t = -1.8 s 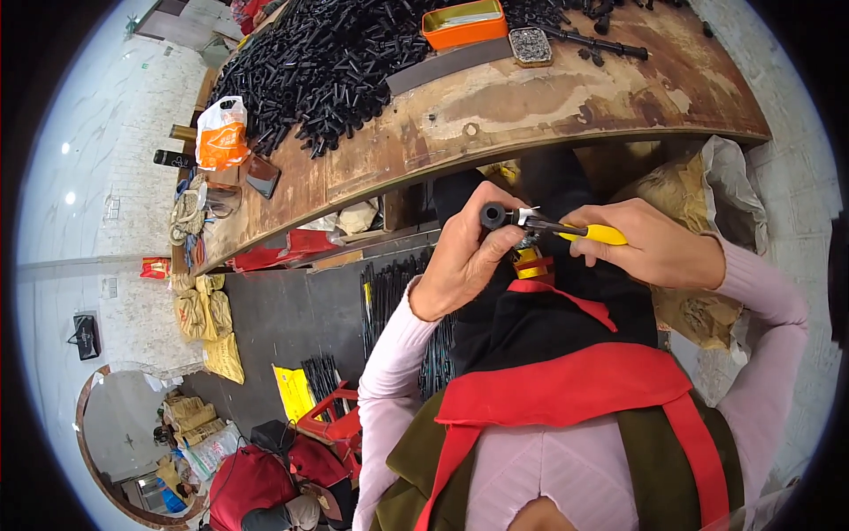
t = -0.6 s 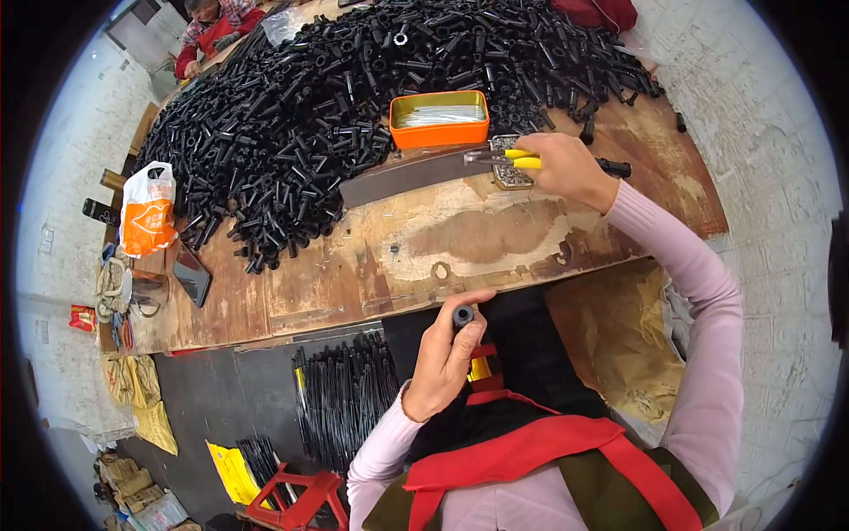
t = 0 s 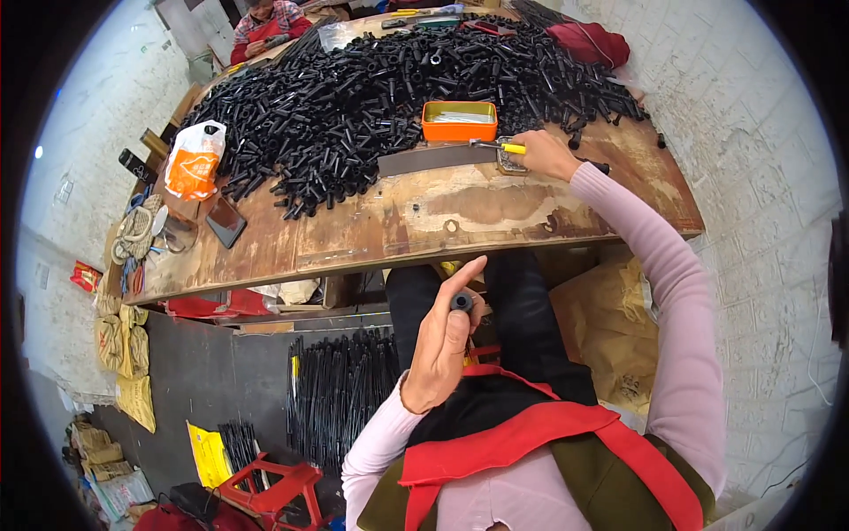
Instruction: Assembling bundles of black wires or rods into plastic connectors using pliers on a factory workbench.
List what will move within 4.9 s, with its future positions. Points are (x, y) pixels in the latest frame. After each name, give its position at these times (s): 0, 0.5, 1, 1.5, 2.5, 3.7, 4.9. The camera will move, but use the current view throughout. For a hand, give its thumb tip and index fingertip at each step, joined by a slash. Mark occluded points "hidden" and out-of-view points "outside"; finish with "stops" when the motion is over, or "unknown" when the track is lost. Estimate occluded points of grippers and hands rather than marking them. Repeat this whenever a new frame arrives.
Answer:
yellow-handled pliers: (503, 147) (531, 125) (537, 212) (558, 265) (563, 273) (556, 321) (561, 197)
black rod bundle with plastic connector: (462, 304) (460, 318) (455, 283) (496, 291) (492, 287) (498, 293) (250, 390)
left hand: (464, 309)/(477, 266) (452, 324)/(485, 290) (447, 283)/(475, 265) (488, 289)/(511, 258) (491, 290)/(507, 255) (492, 289)/(509, 299) (182, 281)/(212, 309)
right hand: (513, 158)/(514, 151) (519, 148)/(523, 148) (518, 225)/(506, 221) (520, 287)/(510, 285) (509, 297)/(509, 286) (551, 337)/(559, 350) (575, 205)/(581, 190)

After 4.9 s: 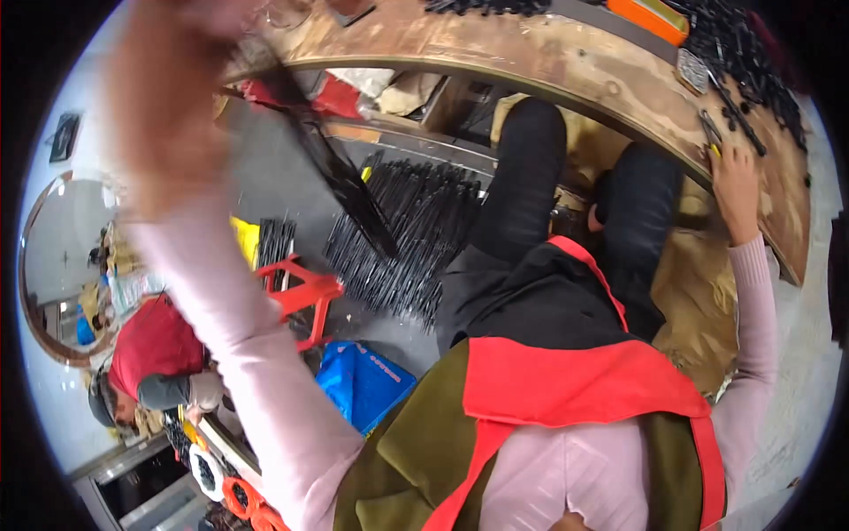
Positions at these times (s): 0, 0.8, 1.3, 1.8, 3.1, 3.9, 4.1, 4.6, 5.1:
yellow-handled pliers: (712, 138) (715, 158) stops
large brown paper sack: (690, 305) (725, 314) (705, 316) (690, 317) (723, 330) stops
single thin black rod: hidden hidden hidden hidden hidden hidden hidden (740, 290) (758, 308)
left hand: outside/(311, 36) (531, 126)/(542, 117) (707, 318)/(722, 324) (675, 314)/(686, 321) (657, 330)/(676, 333) (667, 334)/(679, 346) (726, 209)/(742, 220) unknown
right hand: (719, 155)/(729, 147) (761, 290)/(762, 292) (680, 292)/(678, 293) (638, 310)/(645, 308) (721, 331)/(725, 334) unknown

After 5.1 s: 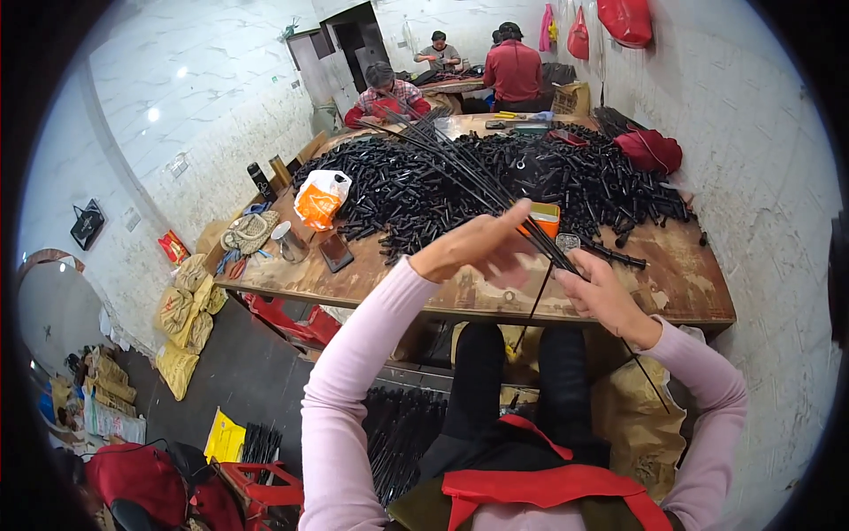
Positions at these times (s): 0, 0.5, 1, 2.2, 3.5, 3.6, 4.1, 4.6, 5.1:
bundle of thin black rods: (494, 199) (539, 177) (437, 148) (502, 241) (451, 245) (461, 241) (485, 252) (518, 259) (533, 220)
single thin black rod: (643, 372) (658, 372) (690, 343) hidden hidden hidden hidden hidden hidden
single thin black rod: hidden hidden hidden (536, 233) (540, 248) (540, 229) (513, 175) (661, 206) hidden
left hand: (525, 202)/(523, 266) (519, 129)/(533, 134) (406, 109)/(411, 107) (508, 209)/(529, 221) (468, 213)/(480, 224) (472, 222)/(484, 234) (492, 249)/(508, 242) (537, 263)/(550, 260) (551, 216)/(555, 207)
right hand: (558, 274)/(557, 273) (597, 281)/(594, 280) (723, 297)/(709, 308) (540, 132)/(537, 144) (519, 118)/(520, 137) (531, 100)/(531, 118) (523, 115)/(515, 136) (677, 245)/(679, 245) (621, 232)/(622, 238)

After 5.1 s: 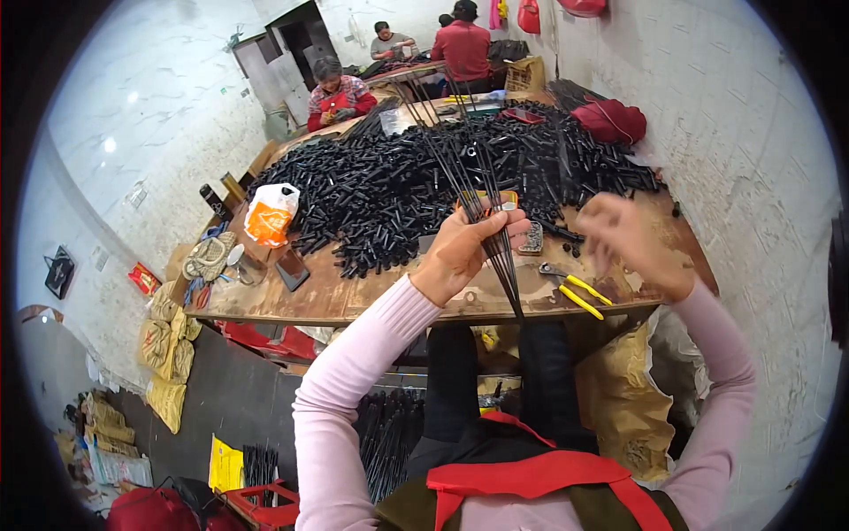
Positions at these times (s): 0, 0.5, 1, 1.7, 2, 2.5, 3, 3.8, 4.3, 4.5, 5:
bundle of thin black rods: (486, 219) (435, 249) (444, 265) (473, 234) (476, 290) (473, 268) (476, 279) (468, 250) (468, 267) stops
left hand: (504, 213)/(509, 202) (451, 239)/(456, 233) (433, 258)/(462, 260) (447, 231)/(484, 230) (459, 236)/(485, 243) (461, 286)/(468, 270) (467, 287)/(472, 271) (483, 297)/(489, 261) (474, 262)/(481, 248) (472, 260)/(479, 249) (469, 265)/(476, 252)
right hand: (586, 224)/(588, 228) (508, 302)/(513, 324) (435, 198)/(418, 208) (458, 222)/(447, 218) (472, 343)/(463, 340) (469, 320)/(458, 308) (478, 328)/(467, 312) (499, 201)/(499, 199) (516, 260)/(485, 240) (522, 268)/(484, 244) (516, 266)/(488, 242)

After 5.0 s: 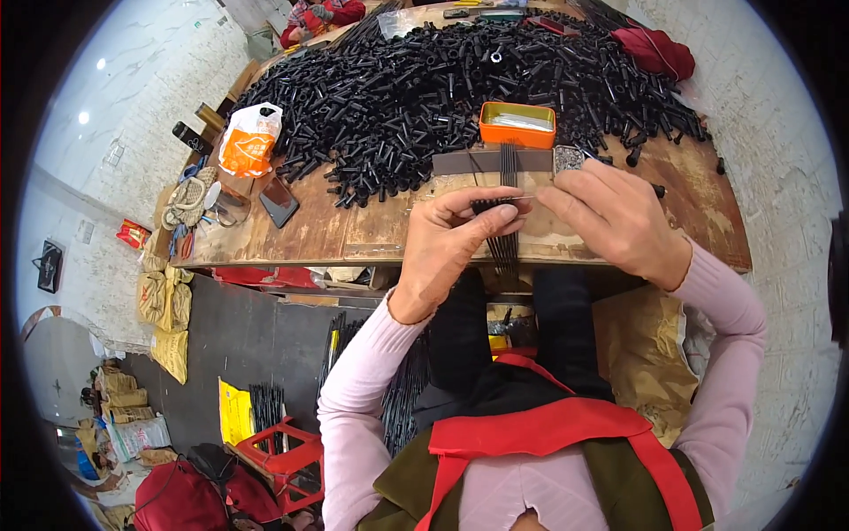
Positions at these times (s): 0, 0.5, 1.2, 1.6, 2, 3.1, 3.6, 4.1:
thin silver wire: (525, 198) (539, 198) (493, 211) (486, 226) (506, 317) hidden (530, 327) (537, 310)
left hand: (509, 210)/(518, 191) (512, 213)/(521, 193) (514, 225)/(523, 200) (513, 274)/(524, 223) (498, 262)/(534, 224) unknown
right hand: (573, 217)/(544, 184) (600, 218)/(571, 183) (567, 220)/(549, 196) (561, 163)/(561, 161) (521, 119)/(523, 120) (539, 158)/(524, 146) (528, 149)/(523, 142) (544, 152)/(538, 144)

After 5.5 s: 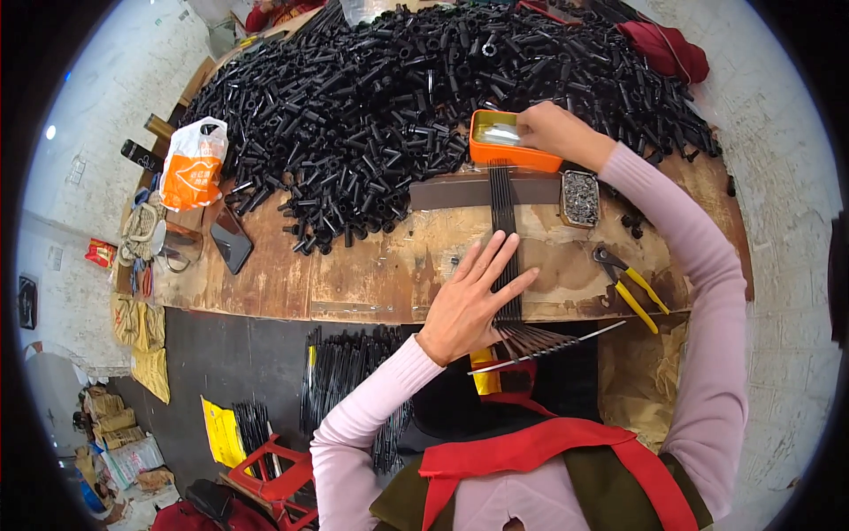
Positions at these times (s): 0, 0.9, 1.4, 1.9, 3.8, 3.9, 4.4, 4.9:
bundle of thin black rods: (507, 272) (496, 325) (496, 324) (497, 326) hidden (655, 374) (522, 315) (524, 317)
thin silver wire: (547, 350) (483, 482) (485, 482) (490, 483) hidden (629, 436) hidden hidden
thin silver wire: hidden (496, 178) (480, 179) (478, 179) hidden hidden hidden hidden
left hand: (486, 304)/(539, 269) (476, 318)/(527, 284) (478, 318)/(526, 284) (478, 320)/(527, 284) (566, 367)/(694, 419) (541, 351)/(628, 305) (527, 403)/(532, 378) (481, 385)/(485, 361)
right hand: (525, 133)/(524, 130) (545, 182)/(523, 166) (532, 180)/(515, 169) (517, 177)/(508, 167) (590, 336)/(642, 207) (817, 182)/(699, 253) (514, 351)/(508, 375) (514, 326)/(507, 317)

